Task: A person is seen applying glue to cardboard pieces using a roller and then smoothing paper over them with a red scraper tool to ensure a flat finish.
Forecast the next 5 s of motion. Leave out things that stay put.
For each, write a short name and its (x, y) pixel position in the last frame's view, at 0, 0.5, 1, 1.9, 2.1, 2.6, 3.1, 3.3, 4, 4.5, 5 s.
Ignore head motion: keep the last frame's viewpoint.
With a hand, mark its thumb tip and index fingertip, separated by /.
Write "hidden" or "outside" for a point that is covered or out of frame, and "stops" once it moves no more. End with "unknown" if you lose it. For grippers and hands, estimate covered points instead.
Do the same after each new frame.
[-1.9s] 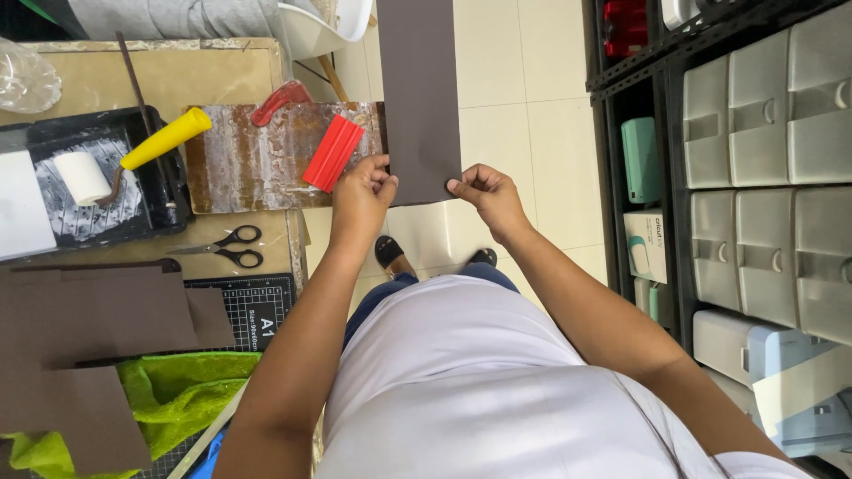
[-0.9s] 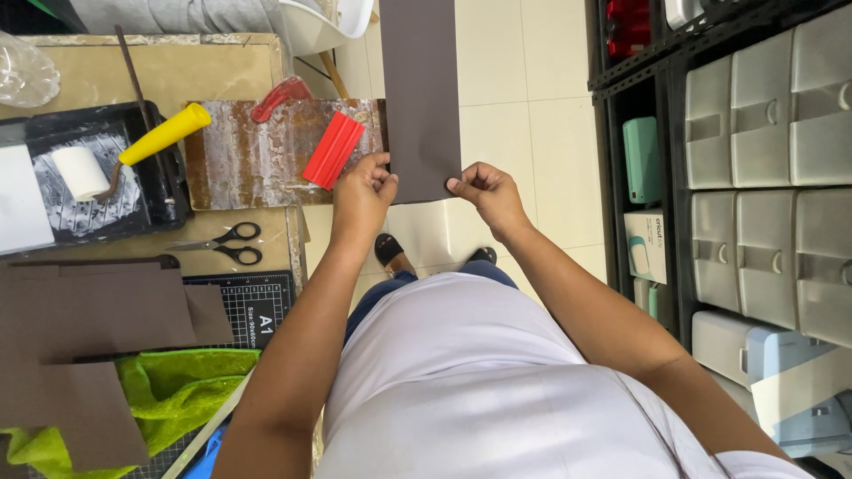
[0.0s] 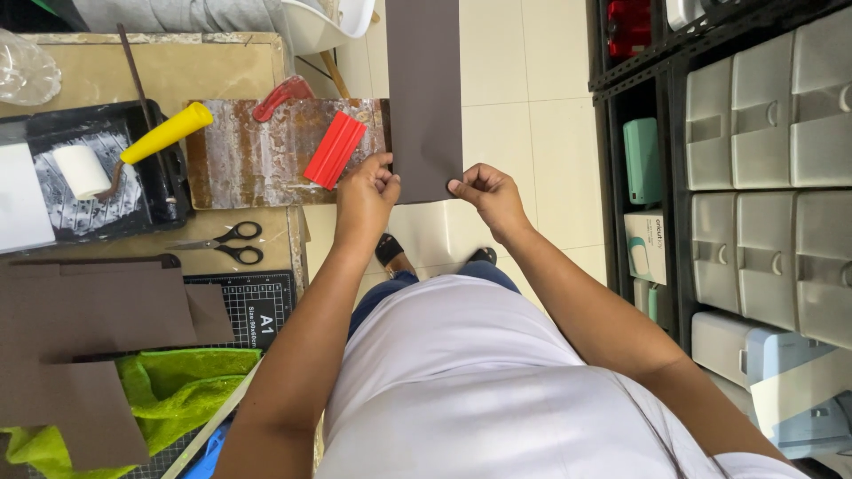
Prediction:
left hand: (393, 179)/(392, 161) (393, 178)/(392, 160) (394, 180)/(392, 160) (394, 181)/(393, 161) (395, 182)/(393, 161) (405, 189)/(419, 182) (393, 182)/(401, 169) (382, 175)/(389, 160) (435, 208)/(433, 194) (429, 203)/(431, 193) (404, 224)/(409, 223)
right hand: (452, 186)/(459, 186) (453, 186)/(460, 186) (452, 186)/(460, 187) (452, 185)/(459, 186) (453, 186)/(459, 187) (453, 187)/(459, 187) (452, 189)/(458, 187) (452, 188)/(458, 187) (452, 189)/(458, 187) (452, 189)/(459, 187) (376, 162)/(369, 146)

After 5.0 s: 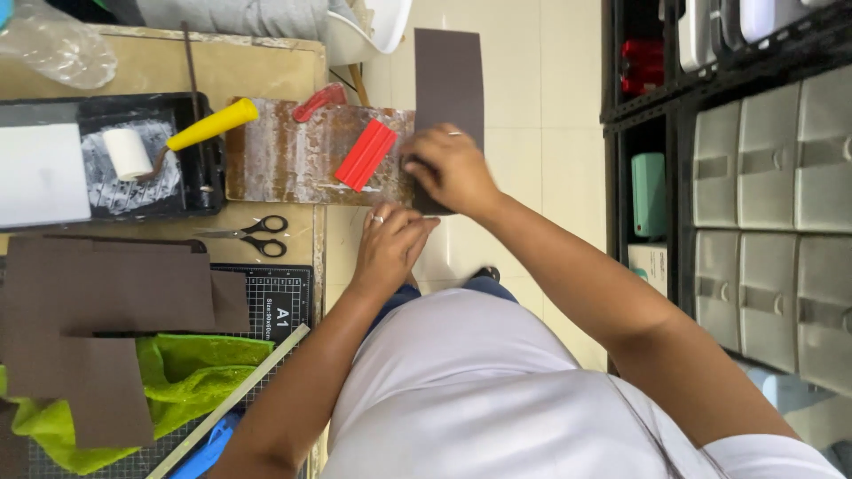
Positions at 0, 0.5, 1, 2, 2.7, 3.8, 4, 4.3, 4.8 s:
dark brown paper strip: (450, 113) (447, 110) (453, 128) (452, 127) (451, 124) (456, 132) (452, 175) (456, 135) (454, 126)
red plastic scraper: (365, 156) (351, 147) (443, 125) (428, 213) (439, 220) (447, 125) (458, 113) (468, 118) (435, 170)
left hand: (429, 229)/(434, 228) (425, 261)/(429, 241) (467, 232)/(440, 216) (467, 236)/(445, 216) (461, 233)/(441, 217) (465, 236)/(436, 217) (460, 243)/(433, 225) (471, 231)/(437, 216) (469, 230)/(435, 213)
right hand: (408, 168)/(404, 152) (368, 151)/(368, 137) (462, 143)/(452, 126) (443, 194)/(428, 206) (454, 201)/(441, 212) (466, 131)/(453, 113) (484, 119)/(468, 96) (488, 132)/(477, 104) (464, 173)/(441, 157)

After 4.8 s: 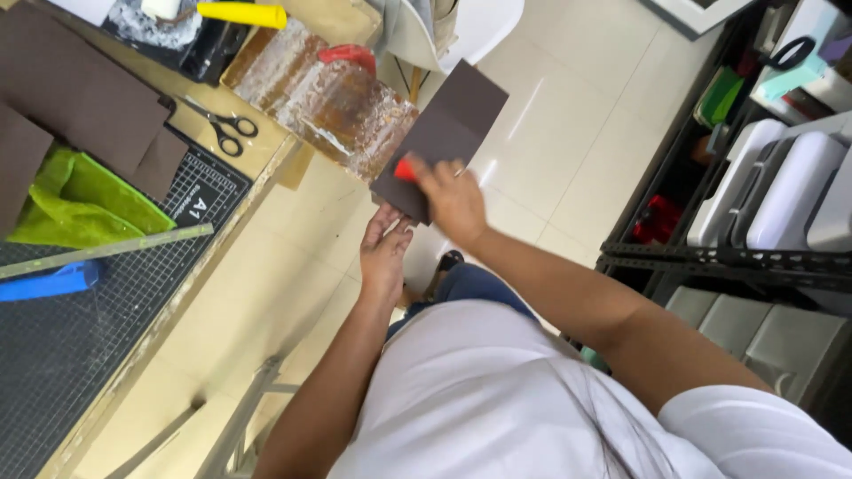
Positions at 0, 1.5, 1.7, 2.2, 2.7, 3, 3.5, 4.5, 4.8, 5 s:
red plastic scraper: (407, 169) (437, 155) (411, 196) (429, 175) (479, 146) (454, 157) (420, 194) (429, 175) (492, 120) (490, 183)
left hand: (406, 237)/(388, 207) (406, 242)/(389, 208) (407, 242)/(389, 207) (406, 243)/(386, 208) (435, 204)/(424, 190) (433, 205)/(421, 186) (426, 212)/(405, 159) (426, 216)/(396, 154) (426, 217)/(409, 162) (445, 214)/(432, 174)
right hand: (431, 186)/(416, 159) (453, 178)/(442, 151) (435, 205)/(423, 181) (453, 188)/(440, 167) (484, 164)/(490, 134) (460, 178)/(455, 152) (444, 201)/(430, 183) (446, 188)/(435, 171) (499, 137)/(499, 111) (500, 188)/(494, 154)

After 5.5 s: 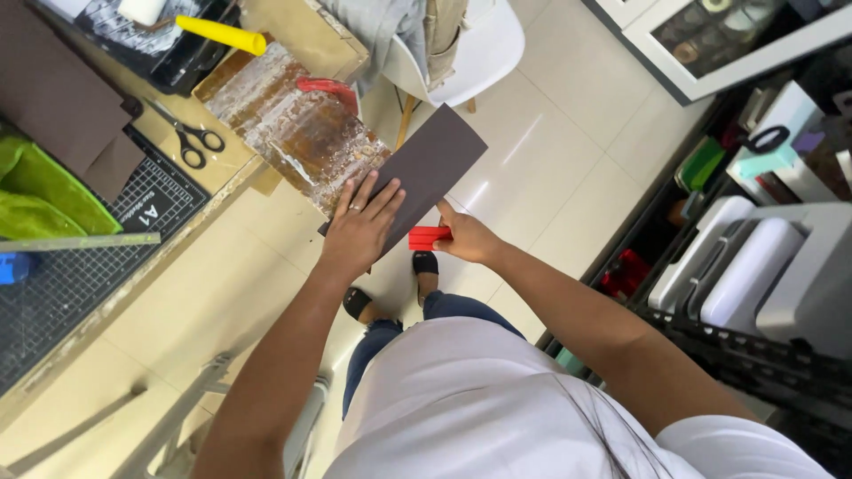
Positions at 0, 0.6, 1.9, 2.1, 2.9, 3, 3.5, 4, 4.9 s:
dark brown paper strip: (415, 173) (395, 214) (396, 194) (396, 198) (405, 182) stops
red plastic scraper: (427, 238) (431, 186) (385, 182) (372, 198) (341, 227) (368, 249) (347, 247) (357, 207) (337, 224)
left hand: (394, 217)/(406, 188) (418, 162)/(417, 168) (379, 253)/(343, 241) (380, 253)/(339, 242) (390, 246)/(322, 244) (391, 246)/(321, 246) (390, 246)/(322, 246) (389, 249)/(322, 246) (387, 250)/(314, 246)
right hand: (434, 246)/(433, 207) (445, 175)/(438, 172) (394, 174)/(383, 173) (381, 190)/(368, 188) (361, 219)/(346, 220) (379, 231)/(364, 234) (364, 235)/(347, 238) (371, 204)/(360, 197) (354, 217)/(332, 209)

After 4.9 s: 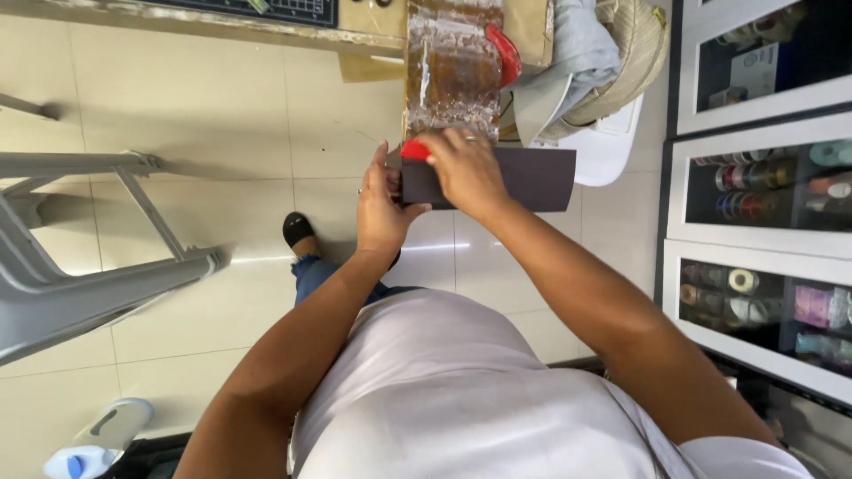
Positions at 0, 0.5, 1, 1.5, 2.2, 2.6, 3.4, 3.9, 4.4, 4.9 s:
dark brown paper strip: (493, 180) (487, 175) (482, 174) stops
red plastic scraper: (415, 150) (429, 159) (493, 182) (407, 185) (431, 190) (408, 194) (403, 159) (407, 182) (498, 173) (415, 162)
left hand: (427, 210)/(380, 148) (416, 206)/(384, 144) (392, 196)/(380, 148) (388, 183)/(388, 151) (379, 180)/(385, 154) (377, 181)/(385, 155) (376, 185)/(385, 159) (376, 186)/(387, 160) (379, 194)/(392, 170) (380, 200)/(394, 171)
right hand: (432, 159)/(425, 136) (442, 176)/(453, 148) (474, 196)/(496, 179) (422, 202)/(434, 179) (450, 192)/(445, 182) (429, 190)/(417, 179) (422, 164)/(413, 154) (429, 188)/(417, 178) (492, 188)/(505, 162) (428, 184)/(443, 155)

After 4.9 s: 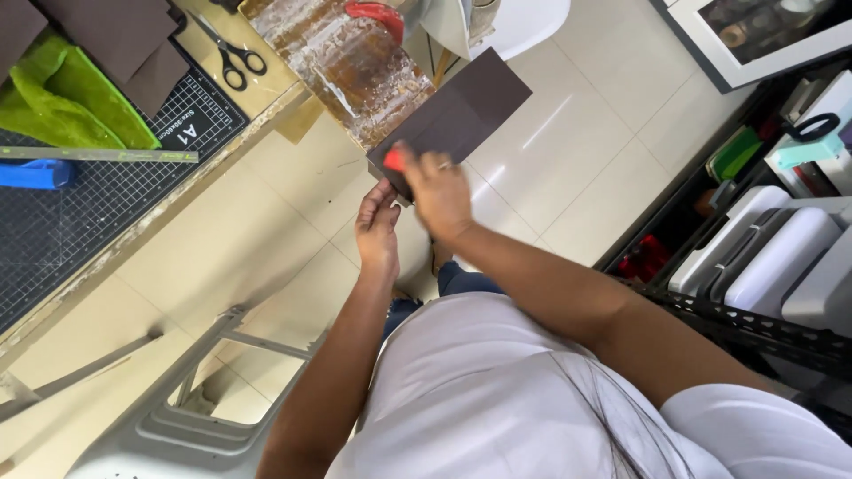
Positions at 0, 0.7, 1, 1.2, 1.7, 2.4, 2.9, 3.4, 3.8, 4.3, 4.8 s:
red plastic scraper: (395, 160) (401, 165) (431, 146) (444, 138) (442, 129) (439, 109) (435, 153) (402, 138) (404, 161) (383, 158) (420, 127)
right hand: (419, 166)/(410, 135) (421, 175)/(418, 147) (438, 170)/(436, 145) (451, 159)/(451, 135) (444, 159)/(444, 135) (444, 141)/(440, 113) (448, 140)/(436, 134) (422, 134)/(411, 131) (420, 153)/(407, 151) (403, 155)/(392, 151) (437, 137)/(424, 115)

